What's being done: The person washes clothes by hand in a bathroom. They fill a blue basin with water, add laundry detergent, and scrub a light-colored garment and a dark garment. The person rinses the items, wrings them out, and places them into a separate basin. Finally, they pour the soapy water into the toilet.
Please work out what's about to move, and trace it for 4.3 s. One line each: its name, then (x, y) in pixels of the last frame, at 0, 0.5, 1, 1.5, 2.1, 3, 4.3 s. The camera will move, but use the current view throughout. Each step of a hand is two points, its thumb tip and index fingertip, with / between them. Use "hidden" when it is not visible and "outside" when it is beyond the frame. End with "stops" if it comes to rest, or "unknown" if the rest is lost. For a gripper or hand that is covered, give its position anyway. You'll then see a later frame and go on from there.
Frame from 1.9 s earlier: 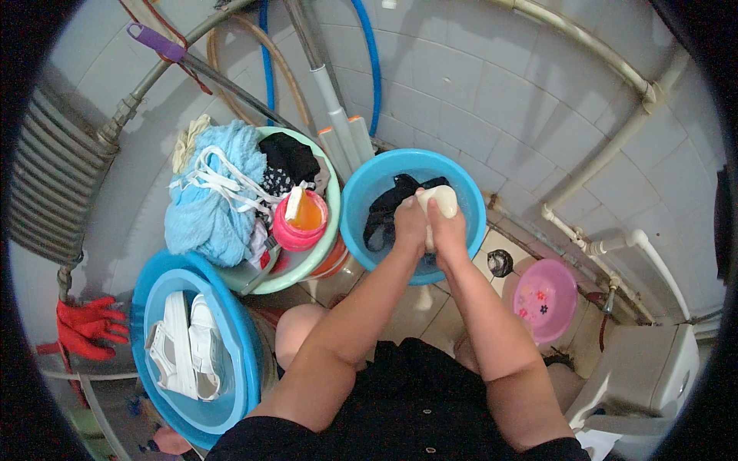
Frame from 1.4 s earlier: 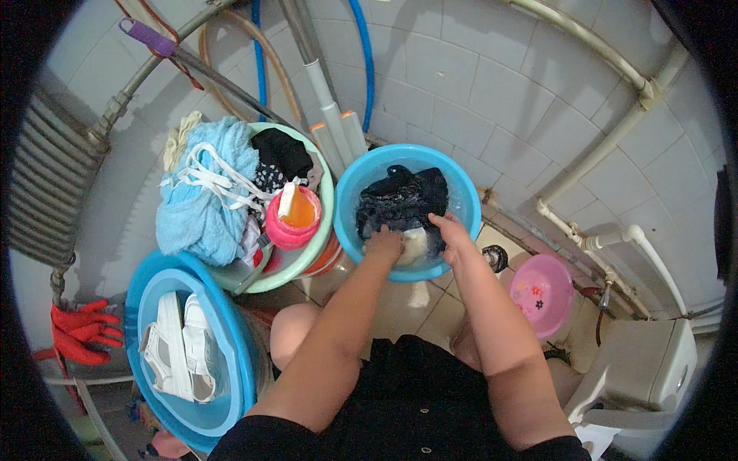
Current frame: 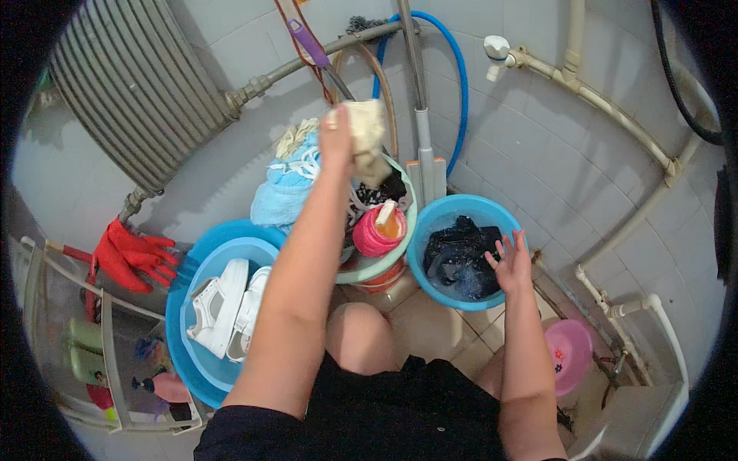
cream garment: (364, 136) (311, 156) stops
black garment: (460, 254) (460, 254) (462, 259) (483, 245) (477, 239) (498, 238) (489, 225)
left hand: (344, 109)/(350, 115) (462, 196)/(464, 177) (473, 286)/(475, 271) (473, 218)/(487, 213) (464, 201)/(478, 195) (482, 214)/(481, 212) (489, 226)/(485, 198)
right hand: (525, 231)/(514, 232) (526, 244)/(518, 247) (523, 247)/(518, 245) (505, 254)/(510, 233) (499, 252)/(487, 241) (514, 238)/(514, 229) (484, 246)/(504, 227)

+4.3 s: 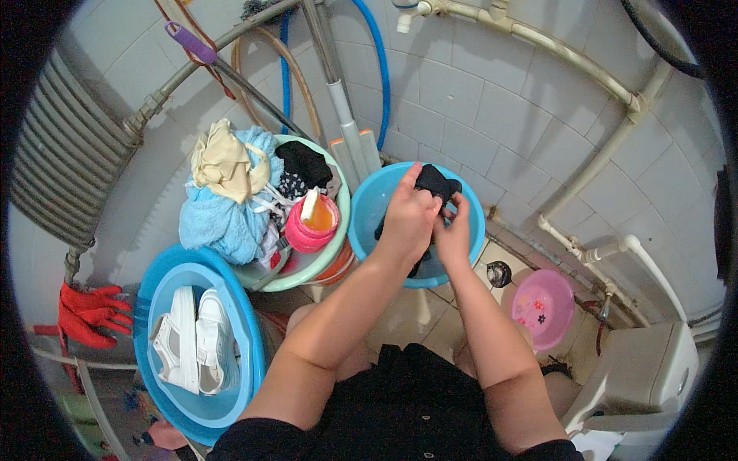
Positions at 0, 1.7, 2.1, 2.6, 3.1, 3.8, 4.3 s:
black garment: (434, 194) (455, 223) (446, 224) (473, 217) (461, 212) (454, 226) (467, 221)
yellow soap bar: (316, 212) (316, 212) (317, 205) (461, 209) (450, 171) (447, 183) (451, 217)
left hand: (432, 196)/(423, 165) (330, 203)/(311, 189) (311, 196)/(302, 189) (466, 241)/(457, 197) (448, 190)/(441, 161) (445, 208)/(438, 169) (471, 233)/(464, 211)
right hand: (434, 216)/(453, 192) (471, 203)/(451, 197) (460, 205)/(443, 192) (477, 204)/(460, 189) (465, 202)/(441, 190) (477, 200)/(445, 195) (484, 187)/(486, 186)

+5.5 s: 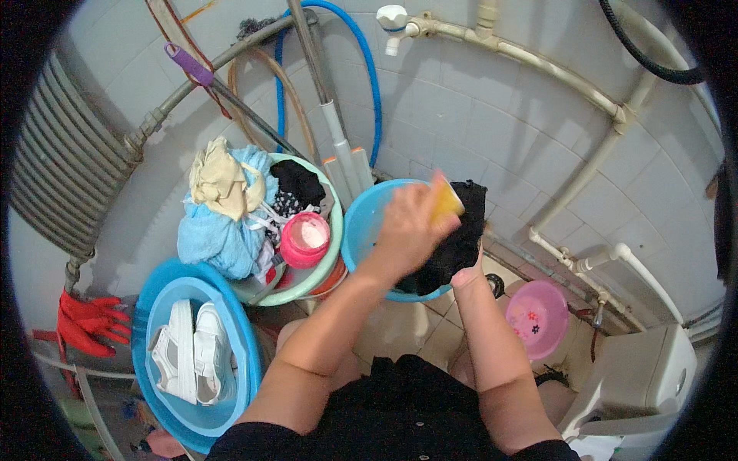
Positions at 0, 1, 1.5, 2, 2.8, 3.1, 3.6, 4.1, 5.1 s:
black garment: (454, 240) (453, 210) (417, 235) (424, 241) (425, 244) (427, 245) (462, 232) (489, 244) (462, 237)
yellow soap bar: (445, 201) (468, 240) (355, 178) (314, 223) (307, 227) (298, 217) (365, 224) (438, 325) hidden
pink plastic jar: (304, 240) (304, 240) (304, 240) (304, 240) (306, 245) (301, 240) (385, 255) (436, 331) (463, 290)
left hand: (454, 236)/(445, 184) (472, 259)/(476, 215) (370, 190)/(346, 154) (323, 217)/(314, 181) (294, 233)/(286, 223) (279, 221)/(277, 218) (351, 239)/(363, 233) (426, 326)/(427, 321) (383, 231)/(389, 240)
right hand: (468, 215)/(444, 208) (473, 231)/(448, 218) (445, 225)/(424, 216) (452, 221)/(431, 215) (453, 220)/(431, 215) (458, 222)/(434, 217) (508, 210)/(478, 198) (526, 231)/(499, 216) (500, 218)/(470, 209)

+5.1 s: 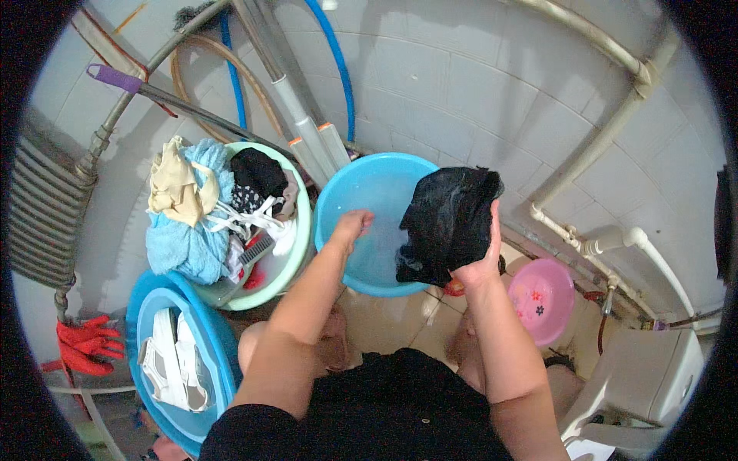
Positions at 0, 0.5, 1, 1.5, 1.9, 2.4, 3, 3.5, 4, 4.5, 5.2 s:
black garment: (450, 224) (408, 223) (392, 213) (402, 247) (393, 251) (388, 253) (397, 237) (399, 251) (394, 203) (396, 228) (373, 225)
left hand: (366, 214)/(374, 222) (385, 187)/(388, 185) (372, 192)/(391, 198) (392, 194)/(391, 200) (396, 261)/(401, 244) (369, 196)/(379, 207) (375, 192)/(369, 190) (392, 232)/(376, 221) (390, 206)/(398, 203) (391, 259)/(386, 226) (368, 192)/(383, 197)
right hand: (495, 200)/(458, 189) (440, 193)/(410, 192) (398, 199)/(401, 201) (415, 200)/(423, 197) (401, 239)/(406, 212) (376, 225)/(385, 214) (404, 207)/(416, 202) (416, 239)/(418, 231) (368, 211)/(378, 215) (396, 260)/(413, 217) (355, 227)/(362, 229)

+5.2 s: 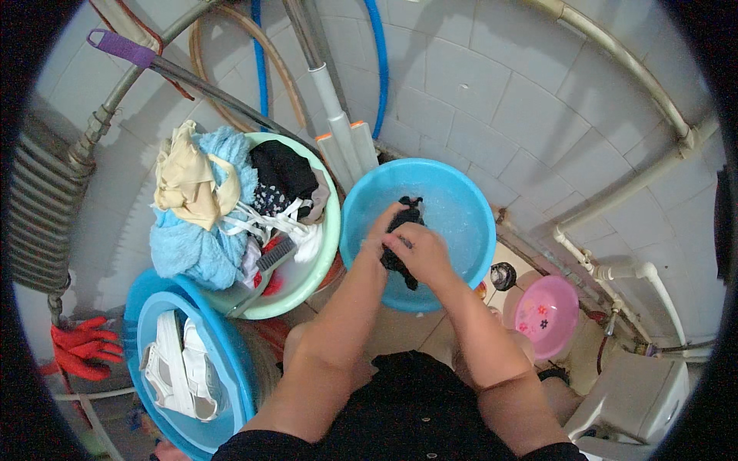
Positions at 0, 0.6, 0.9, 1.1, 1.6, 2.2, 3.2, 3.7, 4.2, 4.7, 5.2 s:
black garment: (402, 236) (413, 237) (410, 244) (412, 234) (424, 239) (403, 238) (407, 237) (396, 227) (420, 243) (429, 243) (426, 238)
left hand: (398, 200)/(412, 205) (402, 258)/(399, 231) (404, 223)/(387, 223) (402, 204)/(410, 208) (409, 220)/(397, 212) (394, 214)/(397, 221) (396, 263)/(402, 248) (387, 204)/(407, 209) (406, 226)/(403, 222) (423, 244)/(423, 224) (429, 237)/(428, 225)
right hand: (389, 240)/(393, 240) (423, 264)/(437, 224) (425, 247)/(419, 232) (392, 262)/(393, 259) (443, 221)/(458, 206) (403, 244)/(407, 234) (428, 263)/(428, 226) (382, 253)/(386, 241) (438, 219)/(440, 219) (509, 237)/(511, 234) (460, 294)/(473, 276)

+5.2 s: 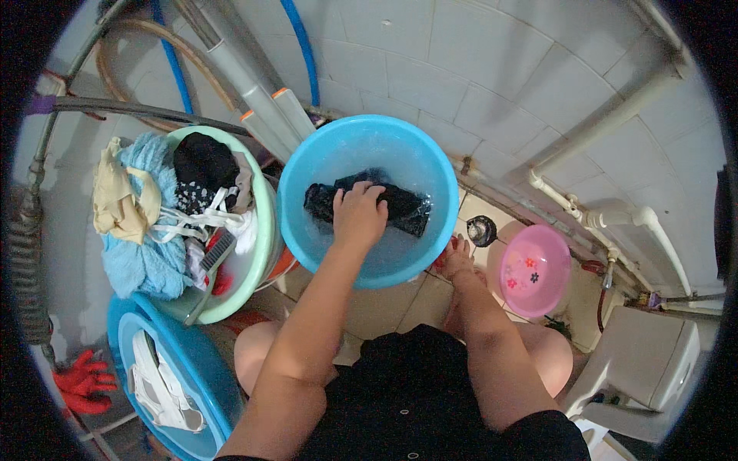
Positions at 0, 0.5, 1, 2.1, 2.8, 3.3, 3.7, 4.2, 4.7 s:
black garment: (381, 203) (381, 208) (360, 201) stops
pink plastic jar: (444, 257) (438, 268) (451, 337) outside hidden hidden hidden hidden hidden
left hand: (382, 202)/(380, 189) (369, 216)/(370, 201) (457, 315)/(440, 235) outside unknown
right hand: (437, 257)/(448, 236) (435, 275)/(452, 246) (459, 305)/(467, 237) outside unknown

